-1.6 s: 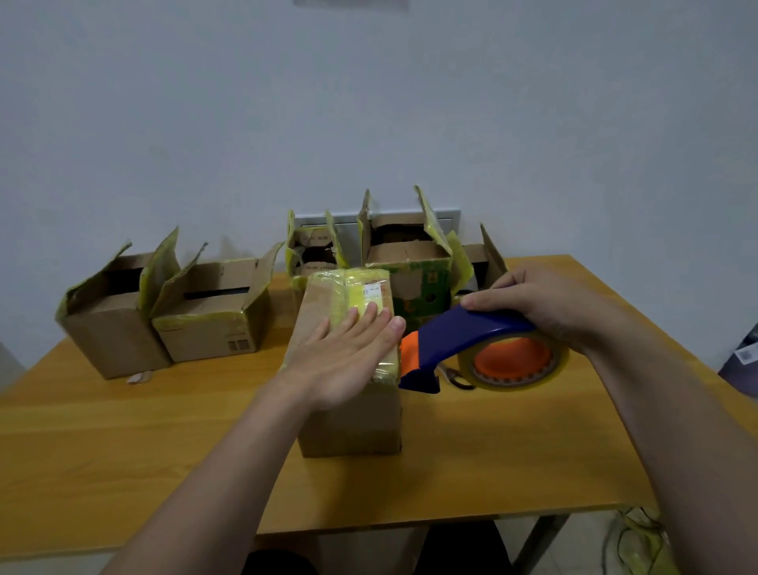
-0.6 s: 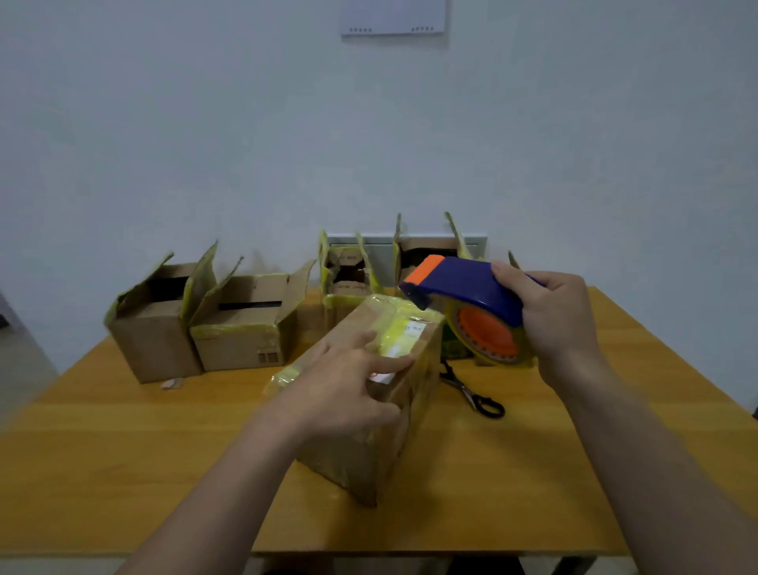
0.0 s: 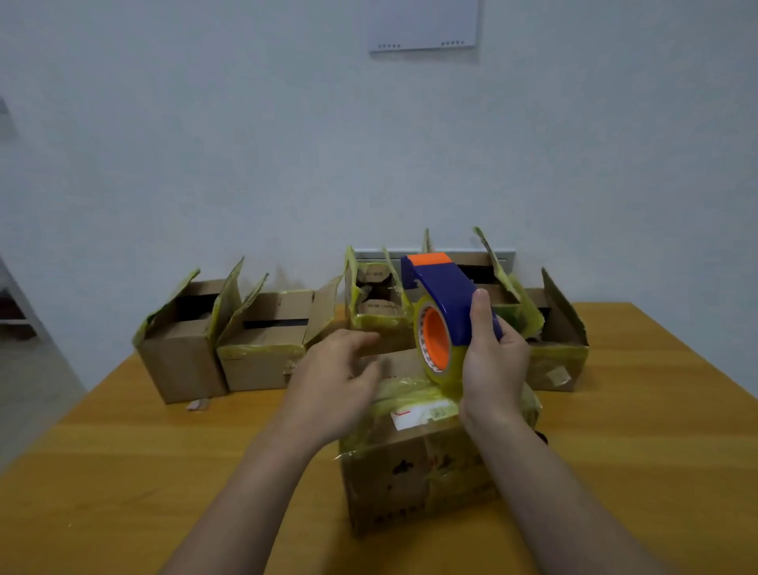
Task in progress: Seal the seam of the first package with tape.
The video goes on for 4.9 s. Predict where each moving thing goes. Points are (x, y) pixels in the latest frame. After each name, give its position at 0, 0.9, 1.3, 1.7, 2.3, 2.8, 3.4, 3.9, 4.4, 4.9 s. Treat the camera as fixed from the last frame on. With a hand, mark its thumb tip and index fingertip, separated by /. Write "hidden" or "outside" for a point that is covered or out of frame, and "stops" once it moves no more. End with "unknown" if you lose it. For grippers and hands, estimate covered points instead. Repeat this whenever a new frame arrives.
blue and orange tape dispenser: (443, 311) (425, 315) stops
taped cardboard box with small white label and black print: (432, 436) (431, 424) stops
left hand: (383, 355)/(382, 322) (357, 359)/(358, 360) (351, 343)/(337, 382) (360, 384)/(347, 404) (360, 395)/(330, 451) (370, 390)/(349, 426) (358, 356)/(332, 391) (355, 340)/(340, 376) (363, 345)/(360, 359) (363, 373)/(343, 334)
right hand: (484, 292)/(454, 306) (442, 295)/(433, 308) (443, 296)/(434, 306) (446, 295)/(436, 304) (446, 297)/(434, 309) (448, 298)/(437, 309) (447, 300)/(437, 309) (446, 298)/(432, 307) (446, 298)/(431, 311) (448, 300)/(437, 307)

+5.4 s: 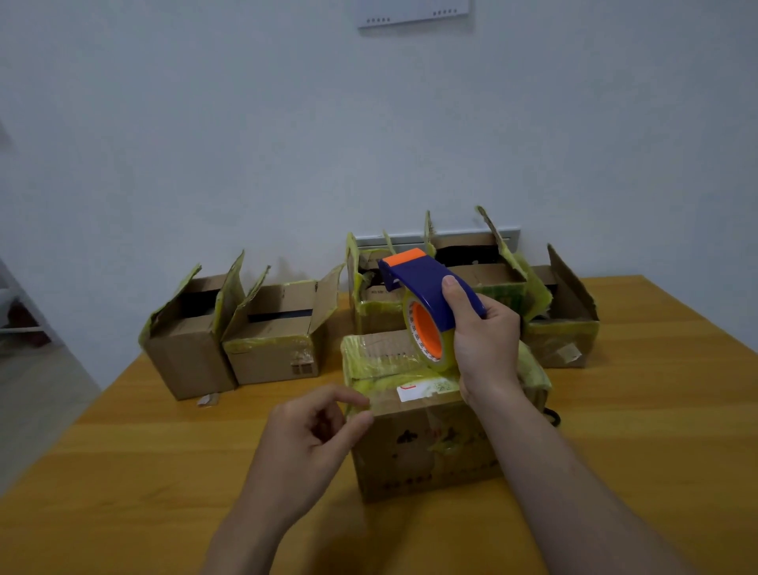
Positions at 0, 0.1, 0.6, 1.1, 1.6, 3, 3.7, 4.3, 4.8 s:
blue and orange tape dispenser: (429, 302) (429, 303) (428, 303) (492, 269) (514, 285) (511, 325) (482, 345) (544, 369) (552, 370)
taped cardboard box with small white label and black print: (439, 408) (438, 411) (438, 410) (437, 414) (424, 416) (428, 397) stops
left hand: (369, 414)/(372, 406) (361, 428)/(367, 408) (385, 407)/(354, 413) (401, 421)/(423, 363) (526, 434)/(505, 361) (382, 304)/(400, 321) (381, 341)/(394, 349) (373, 369)/(379, 380) (387, 375)/(388, 386)
right hand: (450, 278)/(435, 296) (449, 279)/(435, 297) (450, 280)/(437, 295) (533, 242)/(509, 252) (558, 258)/(534, 265) (536, 281)/(521, 301) (500, 298)/(493, 333) (545, 318)/(539, 351) (559, 324)/(551, 354)

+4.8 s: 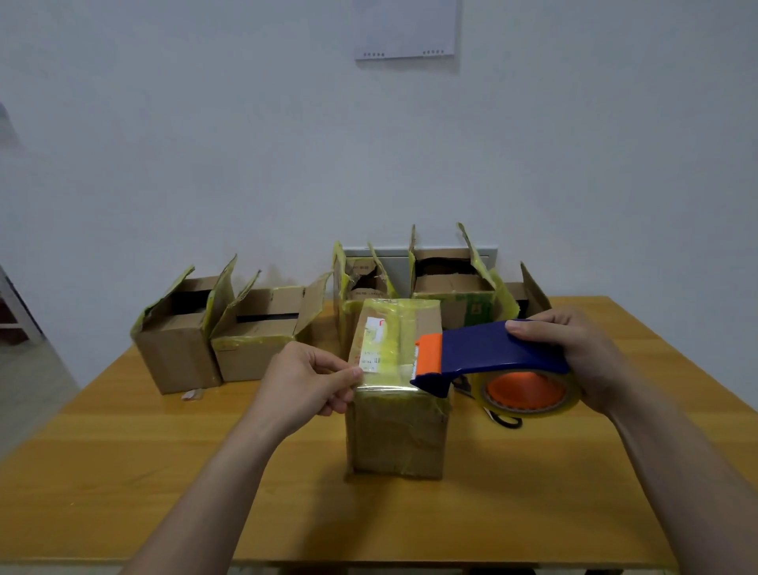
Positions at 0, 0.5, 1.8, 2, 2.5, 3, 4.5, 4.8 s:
blue and orange tape dispenser: (500, 365) (496, 373) (536, 381) (538, 387) (528, 401) (555, 402) (522, 400) (526, 352)
left hand: (360, 369)/(360, 379) (361, 374)/(355, 375) (417, 362)/(417, 341) (415, 365)/(417, 341) (419, 369)/(416, 340) (417, 370)/(417, 341) (451, 364)/(415, 346) (458, 375)/(413, 332)
right hand: (506, 325)/(501, 352) (497, 332)/(489, 358) (540, 340)/(536, 363) (543, 350)/(543, 373) (541, 371)/(535, 398) (567, 378)/(554, 393) (483, 375)/(522, 382) (512, 318)/(545, 351)

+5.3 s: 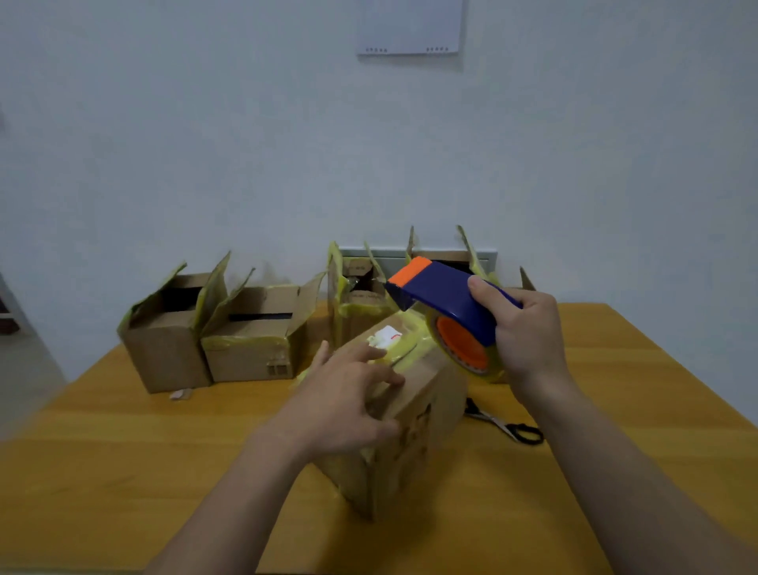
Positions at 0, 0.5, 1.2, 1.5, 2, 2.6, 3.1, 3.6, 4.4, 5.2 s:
blue and orange tape dispenser: (452, 308) (389, 298) (387, 301) (388, 304) (386, 303) (389, 303) (389, 303) (392, 302) (388, 303) (396, 301)
taped cardboard box with small white label and black print: (381, 409) (386, 408) (391, 410) (388, 406) (389, 406) (386, 408) (386, 406) (389, 408) (383, 416) (371, 421)
left hand: (403, 418)/(407, 373) (346, 388)/(372, 374) (314, 341)/(330, 339) (333, 330)/(335, 301) (309, 376)/(336, 357) (327, 416)/(323, 423) (322, 372)/(309, 369) (318, 356)/(305, 358) (311, 342)/(316, 365) (345, 434)/(322, 351)
right hand: (474, 277)/(463, 313) (411, 279)/(394, 297) (394, 289)/(384, 302) (395, 290)/(384, 302) (392, 290)/(383, 303) (395, 291)/(384, 302) (398, 293)/(385, 304) (397, 294)/(382, 306) (393, 295)/(377, 312) (398, 314)/(389, 328)

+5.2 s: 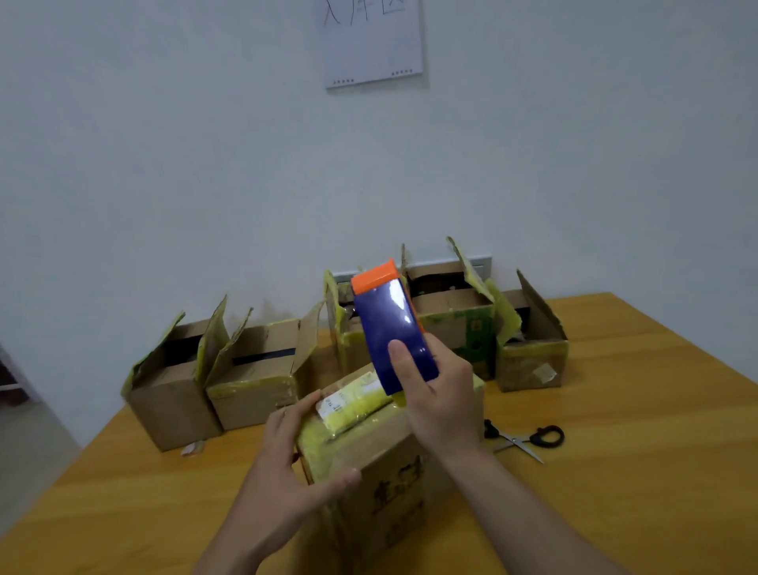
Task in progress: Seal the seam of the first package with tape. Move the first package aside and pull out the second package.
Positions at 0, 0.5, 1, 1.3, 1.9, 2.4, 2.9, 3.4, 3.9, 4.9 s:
blue and orange tape dispenser: (392, 330) (563, 323) outside outside outside (677, 361) (670, 361) (669, 357) (616, 353) (486, 331)
taped cardboard box with small white label and black print: (385, 456) (435, 419) (647, 381) (674, 394) (638, 338) (606, 302) (611, 306) stops
low cardboard box with large shipping label: (529, 341) (529, 341) (529, 341) (529, 341) (529, 341) (529, 341) (538, 345) (571, 337) (513, 375) (402, 412)
left hand: (358, 477)/(326, 388) (431, 478)/(381, 371) (677, 377)/(597, 337) (745, 423)/(642, 357) (666, 348)/(621, 330) (625, 304)/(600, 281) (575, 336)/(548, 312) (564, 322)/(564, 293) (477, 381)/(487, 353) (346, 387)/(346, 351)
right hand: (395, 343)/(389, 357) (565, 340)/(541, 354) outside/(728, 412) outside (751, 373)/(732, 381) (659, 372)/(654, 378) (652, 373)/(645, 383) (653, 373)/(644, 386) (613, 367)/(597, 378) (512, 335)/(500, 350)

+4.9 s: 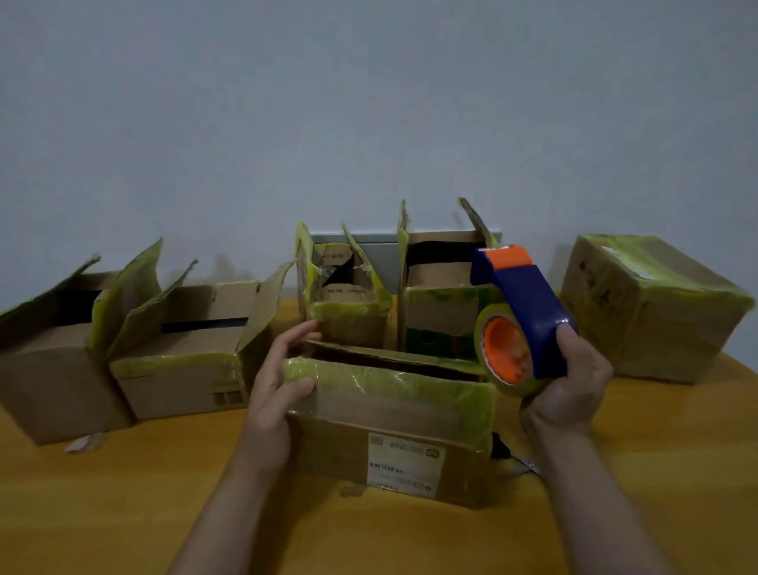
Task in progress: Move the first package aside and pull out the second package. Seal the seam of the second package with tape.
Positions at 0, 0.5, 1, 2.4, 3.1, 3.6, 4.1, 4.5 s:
blue and orange tape dispenser: (521, 318) (559, 311) (543, 334) (456, 371) (458, 382) (468, 391) (479, 394) (466, 394)
low cardboard box with large shipping label: (391, 421) (407, 428) (415, 435) (443, 491) (452, 499) stops
left hand: (312, 380)/(318, 327) (328, 377)/(332, 375) (345, 391)/(345, 346) (326, 418)/(344, 378) (345, 404)/(343, 372) (342, 432)/(321, 403) (335, 450)/(308, 434) (334, 454)/(322, 442)
right hand: (558, 326)/(541, 346) (608, 322)/(580, 304) (597, 322)/(569, 320) (498, 323)/(468, 349) (504, 328)/(465, 357) (490, 330)/(477, 365) (484, 329)/(480, 365) (449, 331)/(454, 360)

